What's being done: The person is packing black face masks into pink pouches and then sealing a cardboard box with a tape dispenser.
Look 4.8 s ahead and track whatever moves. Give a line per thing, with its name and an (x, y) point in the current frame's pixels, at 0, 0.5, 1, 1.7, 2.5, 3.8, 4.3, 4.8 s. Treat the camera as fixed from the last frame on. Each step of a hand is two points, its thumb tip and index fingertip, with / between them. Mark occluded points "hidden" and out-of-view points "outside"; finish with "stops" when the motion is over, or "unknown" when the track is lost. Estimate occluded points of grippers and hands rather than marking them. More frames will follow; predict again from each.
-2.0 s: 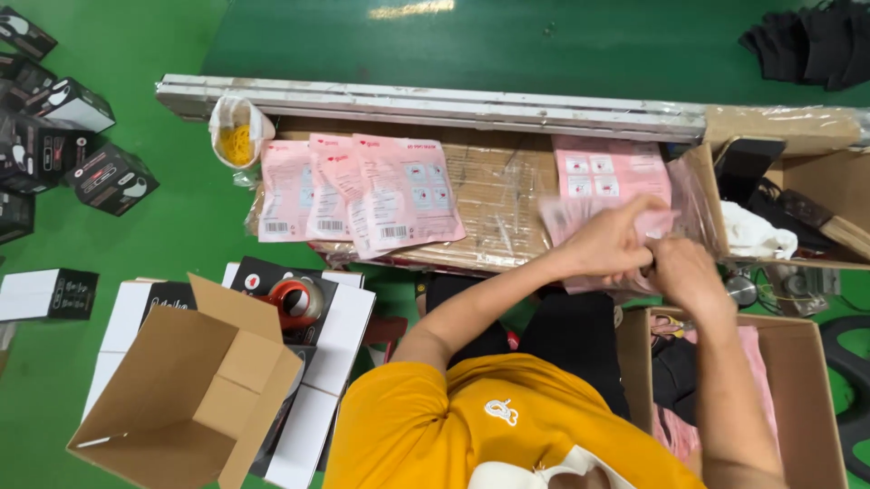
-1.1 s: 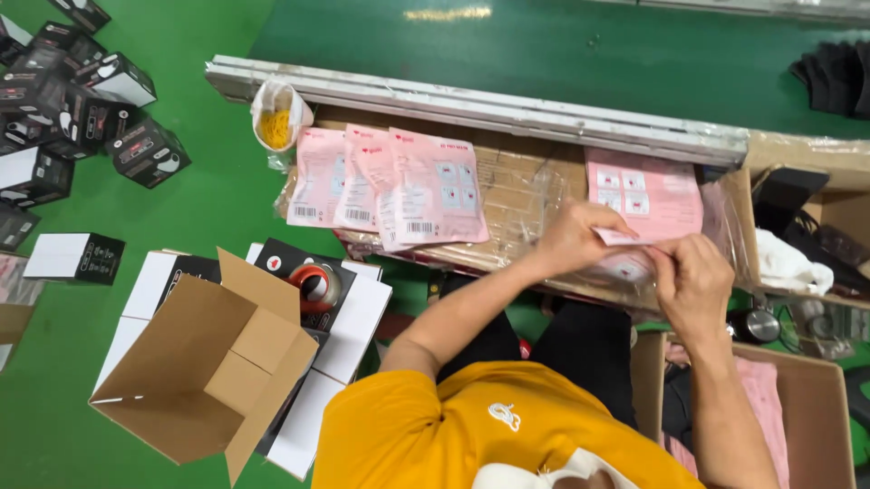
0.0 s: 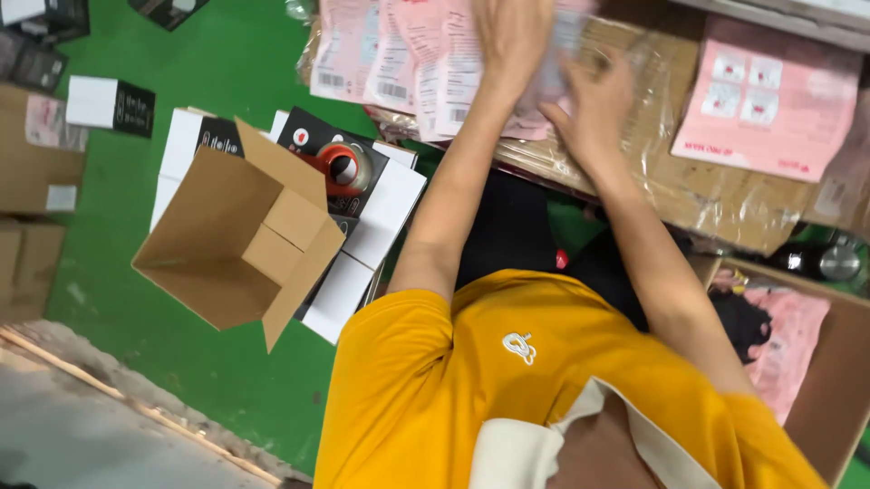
stack of black face masks: hidden hidden outside (770, 149) (751, 155) (760, 155) (776, 197) outside
pink mask pouch: (537, 68) (514, 38) stops

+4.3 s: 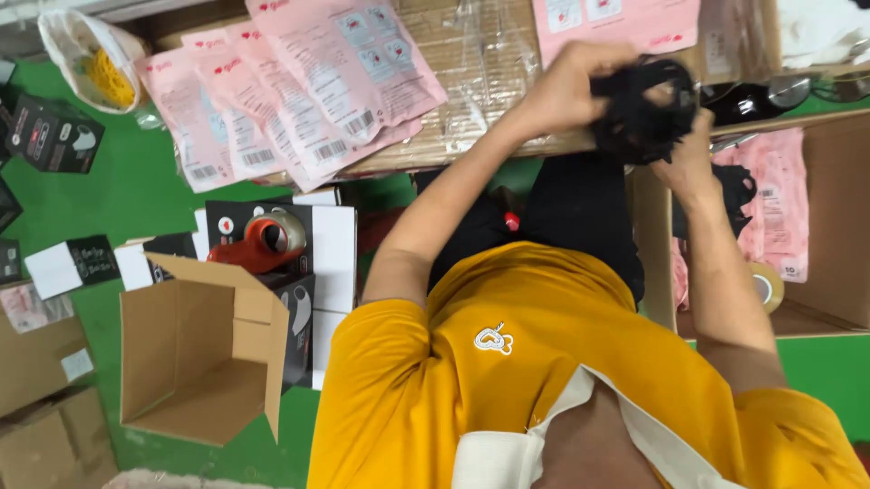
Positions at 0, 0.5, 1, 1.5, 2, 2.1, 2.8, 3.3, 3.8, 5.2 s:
stack of black face masks: (643, 109) (750, 84) (672, 46) (626, 145) (692, 62) (687, 46) (629, 107) hidden hidden hidden
pink mask pouch: (618, 24) (618, 24) outside (562, 15) outside outside (618, 138) (609, 148) (536, 134) (306, 28)
pink mask pouch: (319, 115) (319, 115) (319, 115) (319, 115) (319, 115) (319, 115) (319, 115) (319, 115) (319, 115) (352, 97)
left hand: (623, 110)/(639, 81) (640, 37)/(639, 30) outside (597, 29)/outside (604, 27)/outside (631, 56)/outside (620, 137)/(654, 47) (592, 119)/(599, 92) (578, 78)/(567, 42) (355, 53)/(280, 49)
right hand: (637, 131)/(654, 100) (706, 110)/(756, 54) (683, 36)/outside (655, 121)/(711, 76) (696, 41)/outside (684, 44)/(738, 6) (641, 138)/(643, 90) (629, 137)/(637, 70) (626, 81)/(649, 75) (370, 31)/outside

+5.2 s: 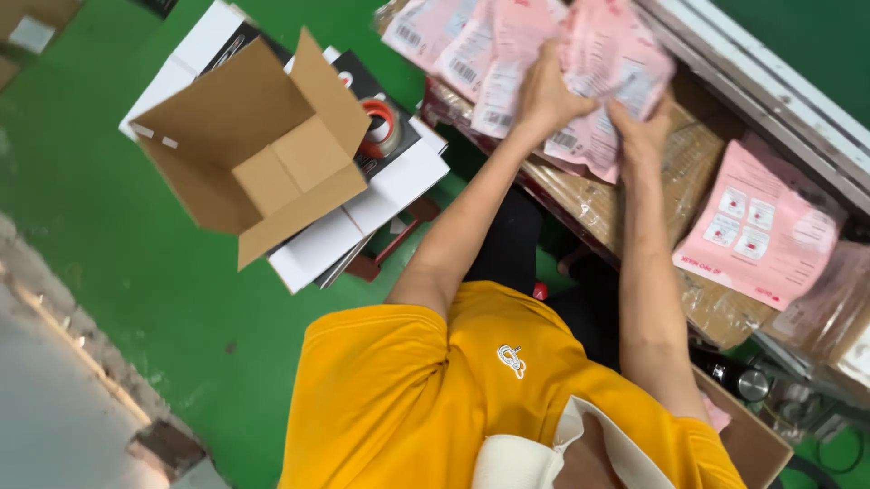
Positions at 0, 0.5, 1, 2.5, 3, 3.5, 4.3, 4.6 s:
pink mask pouch: (612, 61) (548, 107) (295, 173) hidden hidden hidden hidden hidden
pink mask pouch: (571, 125) (533, 165) (277, 217) hidden hidden hidden hidden hidden
pink mask pouch: (514, 68) (514, 68) (514, 68) (254, 173) (258, 199) (289, 181) stops
pink mask pouch: (469, 48) (469, 48) (469, 48) (201, 199) hidden hidden hidden hidden
left hand: (602, 105)/(559, 43) (521, 127)/(476, 79) (270, 184)/(272, 161) (254, 271)/(232, 237) (258, 181)/(230, 161) (458, 134)/outside (607, 243)/(616, 134) (589, 219)/(628, 145)
right hand: (613, 101)/(653, 74) (566, 151)/(612, 91) (501, 202)/(525, 142) (559, 178)/(580, 150) unknown

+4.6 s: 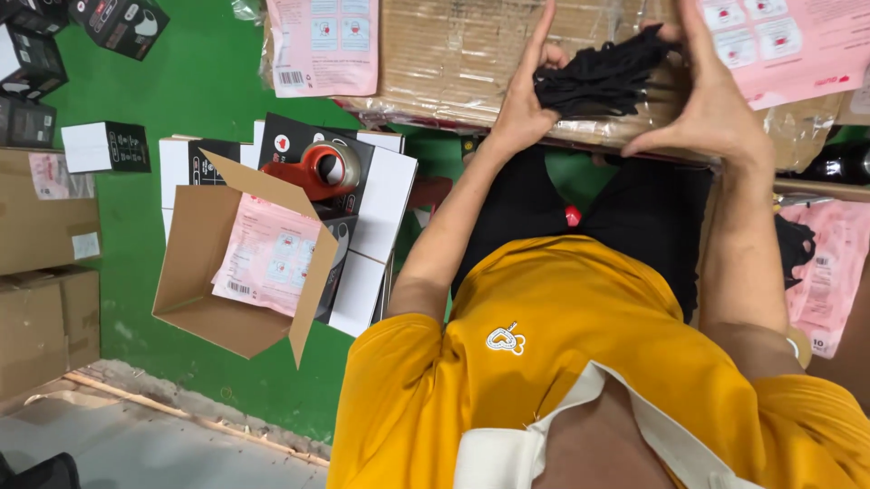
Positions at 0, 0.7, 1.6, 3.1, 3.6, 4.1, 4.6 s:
stack of black face masks: (602, 77) (589, 61) (592, 72) (594, 78) (598, 88) (604, 110) outside
pink mask pouch: (782, 48) (782, 48) (782, 48) (782, 48) (782, 48) (782, 48) (763, 78)
left hand: (560, 108)/(547, 9) (592, 118)/(524, 6) (553, 107)/(530, 48) (492, 78)/(581, 68) (573, 103)/(575, 37) (591, 124)/(623, 97) (778, 106)/(788, 82)
right hand: (621, 158)/(671, 4) (587, 90)/(620, 35) (646, 83)/(648, 50) (638, 46)/(642, 25) (605, 103)/(651, 15) (588, 102)/(637, 21) outside

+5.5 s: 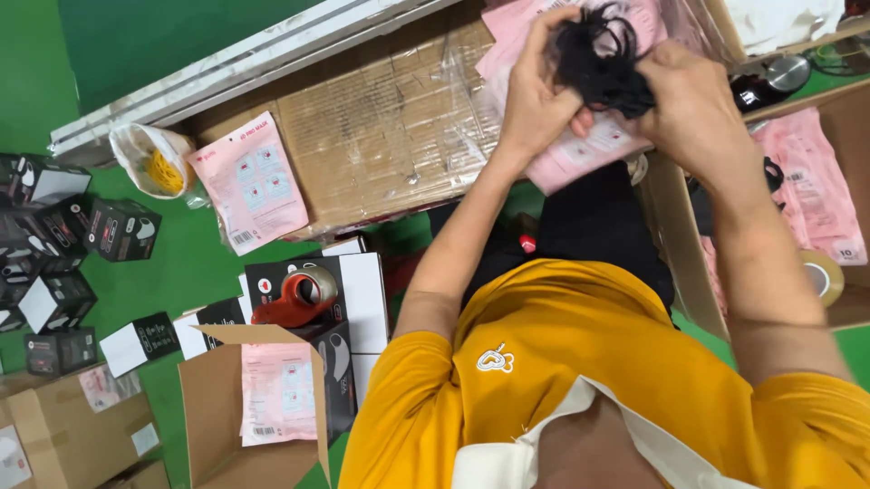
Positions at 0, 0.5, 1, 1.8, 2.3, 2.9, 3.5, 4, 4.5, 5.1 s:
stack of black face masks: (600, 61) (590, 91) (595, 109) hidden hidden hidden hidden hidden hidden hidden
stack of black face masks: hidden hidden hidden hidden hidden outside (471, 84) (461, 94) (545, 122) (459, 106)
pink mask pouch: (578, 129) (569, 132) (584, 128) (550, 117) (312, 163) (293, 172) stops
left hand: (589, 77)/(571, 5) (544, 87)/(530, 3) (573, 124)/(566, 93) (514, 89)/(519, 92) (244, 119)/(226, 127) (365, 63)/outside (497, 139)/(396, 52) (449, 123)/(384, 75) (365, 156)/(379, 123) (397, 164)/(441, 109)
right hand: (654, 99)/(638, 74) (628, 121)/(620, 89) (618, 123)/(598, 92) (575, 105)/(594, 90) (359, 50)/outside outside (481, 119)/(478, 43) (511, 89)/(502, 61) (544, 83)/(534, 80) (479, 76)/(473, 52)

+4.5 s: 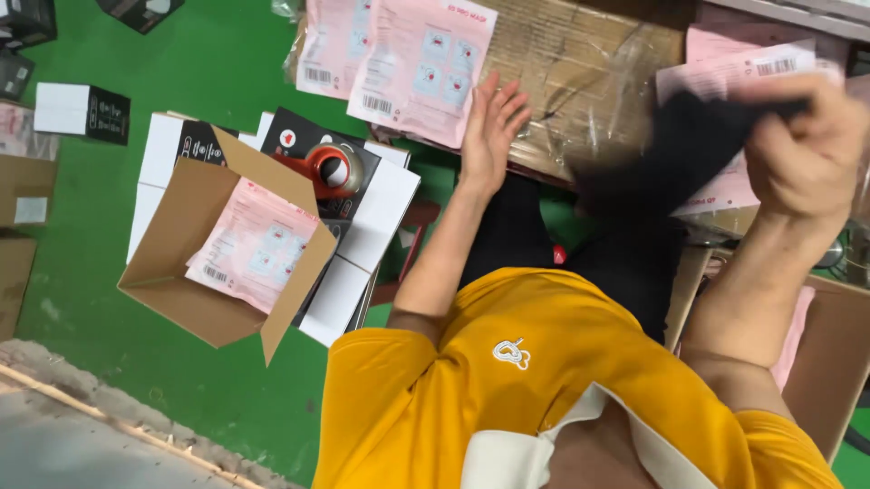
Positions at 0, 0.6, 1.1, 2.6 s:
stack of black face masks: (680, 152) (599, 93) (601, 116) (748, 157)
pink mask pouch: (741, 115) (741, 115) (741, 115) (725, 131)
left hand: (477, 87)/(499, 65) (502, 113)/(571, 87) (587, 134)/(590, 95) (756, 135)/(777, 80)
right hand: (705, 118)/(697, 109) (642, 77)/(652, 51) (594, 116)/(618, 72) (739, 191)/(755, 147)

